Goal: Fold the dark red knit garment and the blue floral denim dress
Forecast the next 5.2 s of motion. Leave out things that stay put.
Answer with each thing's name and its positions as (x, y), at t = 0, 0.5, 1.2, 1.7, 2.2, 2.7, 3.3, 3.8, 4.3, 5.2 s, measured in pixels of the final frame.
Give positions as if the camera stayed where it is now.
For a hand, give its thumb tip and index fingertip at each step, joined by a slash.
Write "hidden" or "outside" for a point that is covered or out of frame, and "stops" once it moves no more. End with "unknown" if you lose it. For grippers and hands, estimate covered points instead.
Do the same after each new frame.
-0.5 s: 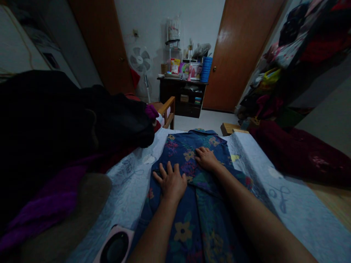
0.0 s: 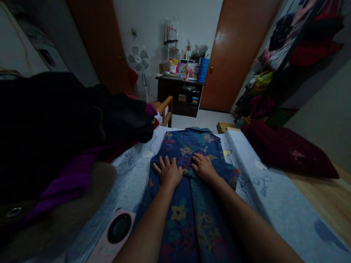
blue floral denim dress: (189, 181) (191, 184) (194, 186) (196, 190) (194, 193) (198, 194) (205, 191) (206, 193) (207, 192) (206, 188)
left hand: (179, 168)/(174, 159) (179, 168)/(175, 160) (181, 169)/(179, 165) (173, 185)/(173, 173) (159, 191)/(158, 186) (161, 192)/(168, 183) (192, 207)/(201, 196) (192, 193)/(190, 177) (198, 199)/(203, 183) (202, 188)/(198, 174)
right hand: (193, 164)/(191, 157) (200, 174)/(198, 163) (225, 173)/(228, 165) (225, 174)/(224, 171) (239, 164)/(241, 162) (237, 161)/(238, 156) (261, 159)/(262, 155) (264, 154)/(267, 150) unknown

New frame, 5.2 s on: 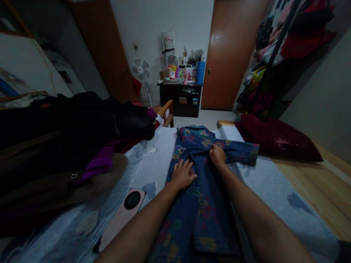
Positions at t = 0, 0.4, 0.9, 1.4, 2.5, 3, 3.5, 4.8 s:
blue floral denim dress: (200, 174) (199, 174) (195, 177) (195, 180) (195, 187) (195, 189) (196, 190) (199, 191)
left hand: (195, 173)/(193, 163) (197, 168)/(195, 156) (188, 175)/(190, 166) (167, 195)/(168, 188) (186, 215)/(190, 200) (191, 251)/(196, 212) (183, 226)/(190, 216) (185, 234)/(185, 218)
right hand: (212, 150)/(209, 148) (203, 154)/(200, 149) (196, 174)/(197, 169) (193, 189)/(195, 189) (189, 224)/(189, 210) (198, 223)/(198, 206) (191, 248)/(201, 227) (233, 247)/(222, 233)

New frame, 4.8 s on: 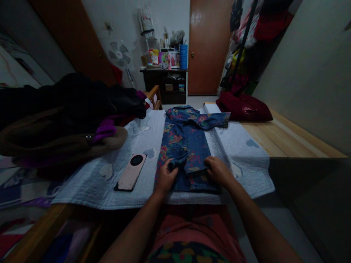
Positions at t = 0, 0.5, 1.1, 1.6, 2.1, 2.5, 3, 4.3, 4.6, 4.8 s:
left hand: (178, 167)/(178, 160) (177, 168)/(178, 161) (182, 166)/(175, 155) (174, 159)/(171, 157) (173, 159)/(170, 156) (173, 159)/(170, 157) (173, 159)/(170, 157) (177, 186)/(182, 173) (174, 187)/(181, 174) (167, 187)/(175, 172)
right hand: (210, 170)/(203, 165) (199, 168)/(195, 160) (186, 173)/(177, 157) (213, 164)/(211, 159) (203, 176)/(200, 167) (191, 182)/(187, 175) (193, 182)/(187, 176) (197, 162)/(197, 156) (187, 153)/(190, 147) (183, 148)/(186, 148)

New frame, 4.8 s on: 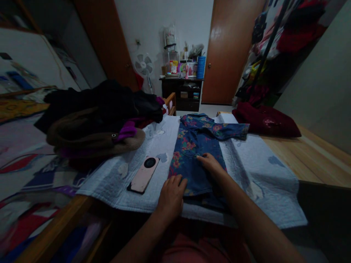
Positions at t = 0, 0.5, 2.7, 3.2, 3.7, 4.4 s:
left hand: (178, 196)/(187, 181) (162, 189)/(171, 178) unknown
right hand: (197, 156)/(199, 157) (195, 155)/(195, 154) (186, 158)/(187, 159) (183, 169)/(183, 168) (183, 177)/(184, 164) (186, 186)/(180, 174)

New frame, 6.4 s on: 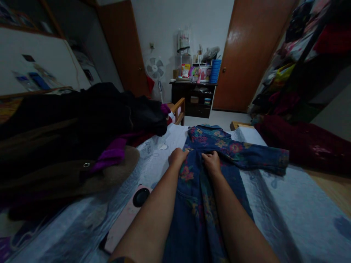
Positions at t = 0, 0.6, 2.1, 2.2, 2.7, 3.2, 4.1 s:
blue floral denim dress: (202, 178) (202, 176) (201, 175) (201, 175) (206, 172) stops
left hand: (188, 151)/(183, 155) (184, 150)/(183, 152) (185, 150)/(183, 150) (184, 149)/(182, 150) (198, 153)/(197, 148) (198, 154)/(195, 145) (199, 140)/(196, 135)

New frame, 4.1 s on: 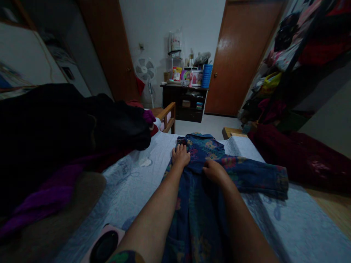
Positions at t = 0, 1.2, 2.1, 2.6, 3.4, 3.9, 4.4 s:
blue floral denim dress: (197, 191) (198, 188) (194, 189) (191, 188) stops
left hand: (190, 153)/(187, 146) (183, 151)/(188, 146) (191, 152)/(188, 145) (183, 142)/(184, 138) (180, 135)/(179, 136) (180, 140)/(182, 139) (181, 140)/(182, 138)
right hand: (205, 169)/(203, 170) (213, 149)/(215, 150) (199, 155)/(199, 151) (197, 156)/(200, 149) (197, 156)/(200, 149) unknown

